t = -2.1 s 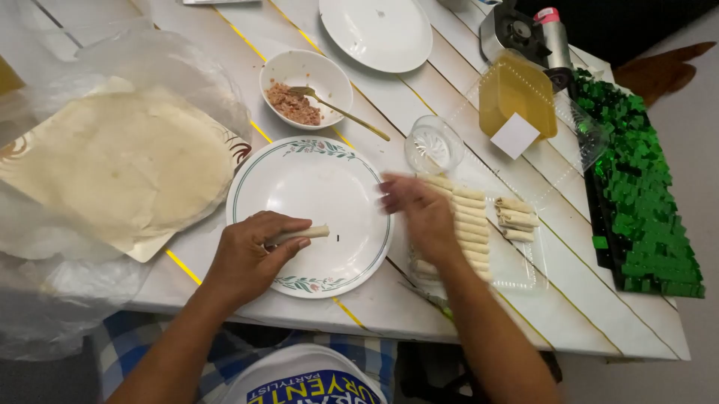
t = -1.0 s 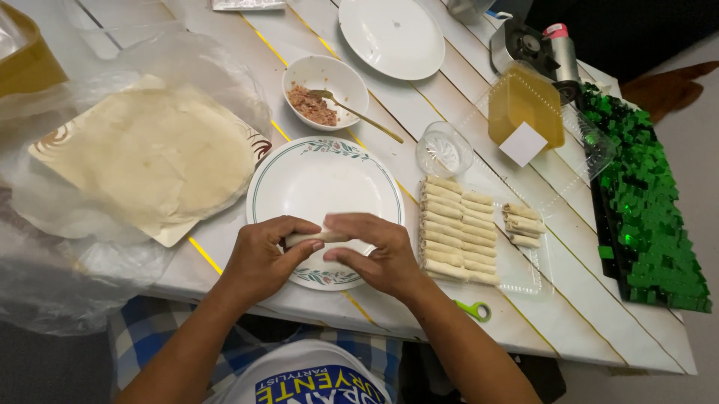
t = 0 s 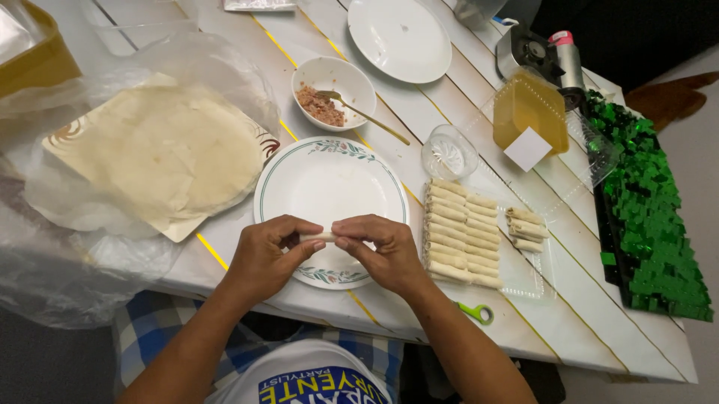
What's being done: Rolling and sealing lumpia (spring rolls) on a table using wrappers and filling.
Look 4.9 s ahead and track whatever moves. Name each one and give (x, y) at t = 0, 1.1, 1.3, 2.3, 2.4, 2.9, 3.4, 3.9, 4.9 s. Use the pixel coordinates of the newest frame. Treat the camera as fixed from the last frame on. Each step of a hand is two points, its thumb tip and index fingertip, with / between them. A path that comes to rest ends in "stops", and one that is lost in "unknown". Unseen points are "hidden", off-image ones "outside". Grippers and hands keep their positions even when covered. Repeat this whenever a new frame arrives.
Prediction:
left hand: (317, 244)/(320, 230) (320, 249)/(315, 213) (325, 256)/(314, 210) (333, 247)/(321, 239) (334, 251)/(323, 242) (334, 258)/(332, 242) (334, 245)/(331, 236) (333, 252)/(326, 225) (340, 244)/(333, 220)
right hand: (338, 241)/(333, 227) (334, 237)/(329, 230) (337, 234)/(332, 228) (333, 243)/(331, 219) (329, 247)/(329, 223) (328, 244)/(329, 219) (325, 241)/(344, 199) (335, 246)/(355, 198) (337, 235)/(343, 223)

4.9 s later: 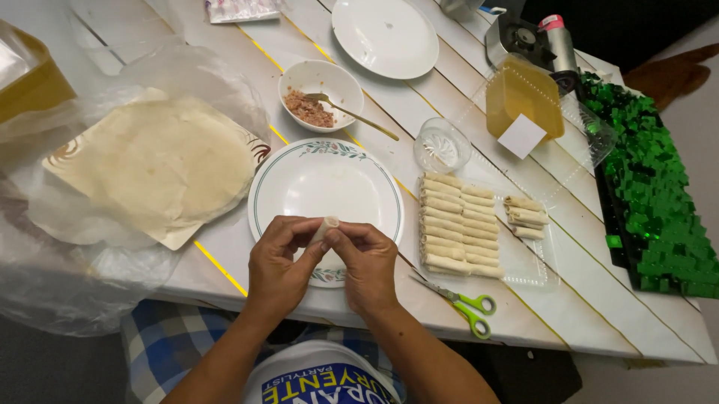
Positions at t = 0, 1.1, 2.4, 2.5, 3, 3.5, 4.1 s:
rolled lumpia: (321, 233) (316, 227) (322, 225) (329, 225) (321, 227) (319, 226) (334, 217)
left hand: (331, 241)/(322, 218) (322, 231)/(316, 215) (317, 234)/(319, 214) (322, 234)/(324, 215) (321, 238)/(319, 219) (325, 241)/(317, 214) (337, 227)/(334, 208)
right hand: (329, 233)/(335, 221) (330, 233)/(337, 218) (336, 236)/(334, 217) (336, 231)/(332, 214) (333, 229)/(334, 222) (347, 241)/(349, 228) (350, 242)/(354, 223)

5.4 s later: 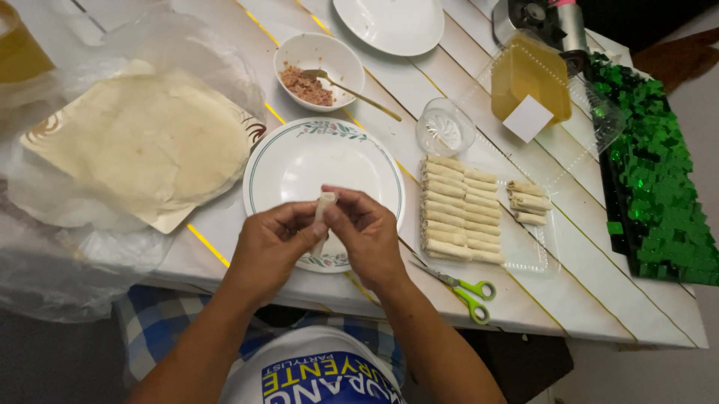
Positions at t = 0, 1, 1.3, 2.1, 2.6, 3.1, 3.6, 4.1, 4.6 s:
rolled lumpia: (322, 219) (315, 216) (313, 214) (312, 225) (310, 222) (318, 242) (331, 276) (320, 253) (314, 249)
left hand: (329, 225)/(330, 204) (320, 219)/(317, 201) (320, 217)/(318, 201) (316, 222)/(317, 206) (316, 221)/(317, 201) (323, 237)/(311, 190) (341, 269)/(349, 215) (332, 264)/(333, 231) (324, 251)/(325, 235)
right hand: (327, 210)/(328, 188) (327, 238)/(333, 210) (328, 238)/(332, 219) (316, 244)/(324, 219) (311, 247)/(320, 221) (330, 237)/(329, 209) (342, 284)/(325, 248) (330, 260)/(326, 240) (330, 260)/(326, 236)

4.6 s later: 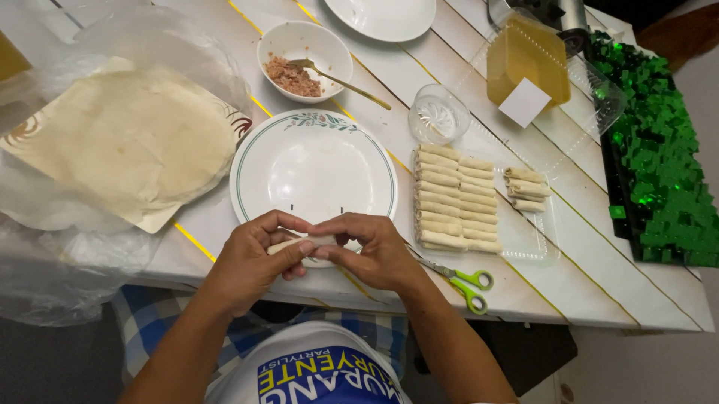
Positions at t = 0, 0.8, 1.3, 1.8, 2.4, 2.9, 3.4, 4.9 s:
rolled lumpia: (301, 245) (295, 242) (300, 239) (307, 229) (318, 227) (310, 225) (306, 224) (306, 241)
left hand: (311, 246)/(312, 230) (309, 238)/(309, 237) (315, 230)/(314, 226) (312, 232)/(305, 212) (322, 235)/(315, 219) (313, 228)/(310, 209) (309, 229)/(307, 210) (309, 247)/(315, 232)
right hand: (317, 255)/(311, 231) (309, 249)/(306, 235) (317, 238)/(314, 229) (321, 246)/(339, 195) (324, 236)/(338, 196) (316, 236)/(329, 205) (314, 236)/(328, 208) (311, 242)/(318, 206)

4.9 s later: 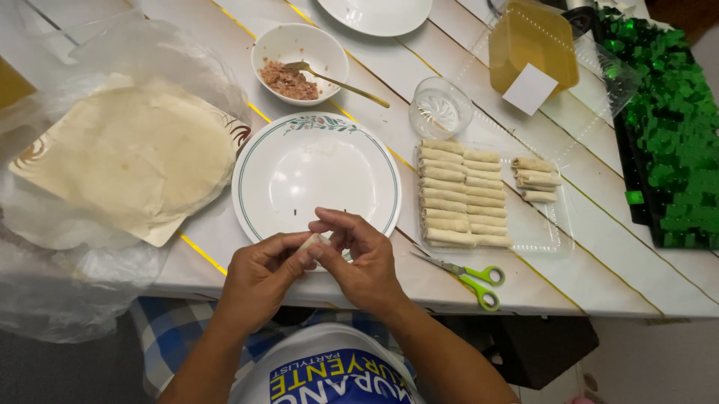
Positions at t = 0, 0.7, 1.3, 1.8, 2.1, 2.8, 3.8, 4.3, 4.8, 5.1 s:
rolled lumpia: (309, 247) (313, 244) (316, 258) (366, 249) (287, 212) (280, 202) (281, 205) (278, 207) (279, 213) (279, 213)
green-handled scissors: (461, 272) (461, 272) (461, 272) (461, 272) (461, 272) (461, 272) (461, 272) (453, 260) (452, 271) (452, 284)
left hand: (313, 253)/(318, 237) (317, 252)/(327, 234) (311, 252)/(330, 256) (374, 252)/(386, 252) (295, 214)/(312, 207) (290, 210)/(295, 189) (290, 210)/(290, 190) (288, 213)/(288, 192) (288, 217)/(291, 199) (289, 218)/(292, 199)
right hand: (313, 249)/(319, 211) (323, 248)/(325, 218) (315, 259)/(312, 247) (379, 247)/(374, 238) (295, 224)/(294, 182) (306, 213)/(309, 182) (467, 273)/(470, 263) (481, 286)/(480, 268) (479, 298)/(476, 267) (479, 303)/(469, 271)

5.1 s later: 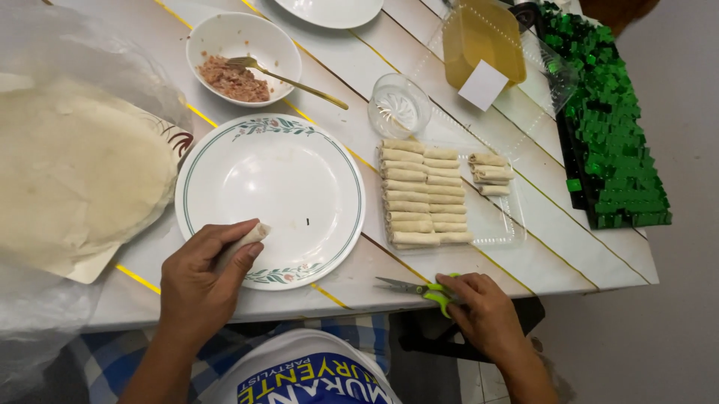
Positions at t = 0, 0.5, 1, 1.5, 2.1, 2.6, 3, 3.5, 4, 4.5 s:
rolled lumpia: (243, 242) (248, 247) (255, 257) (256, 255) (257, 257) (257, 258) (257, 259) (258, 260) (259, 255) (257, 244)
green-handled scissors: (425, 291) (419, 303) (299, 299) (273, 300) (275, 297) (279, 297) (283, 297) (292, 302) (295, 298) (308, 299)
left hand: (255, 247)/(256, 225) (261, 250)/(259, 228) (269, 259)/(268, 238) (271, 258)/(270, 237) (272, 261)/(273, 238) (273, 261)/(274, 238) (274, 263)/(277, 240) (273, 265)/(279, 245) (273, 261)/(279, 241) (261, 243)/(274, 224)
right hand: (450, 305)/(440, 276) (399, 343)/(403, 306) (320, 345)/(301, 314) (298, 352)/(283, 318) (301, 341)/(285, 313) (300, 343)/(287, 311) (299, 346)/(289, 312) (311, 348)/(300, 319) (315, 341)/(300, 312) (322, 344)/(311, 309)

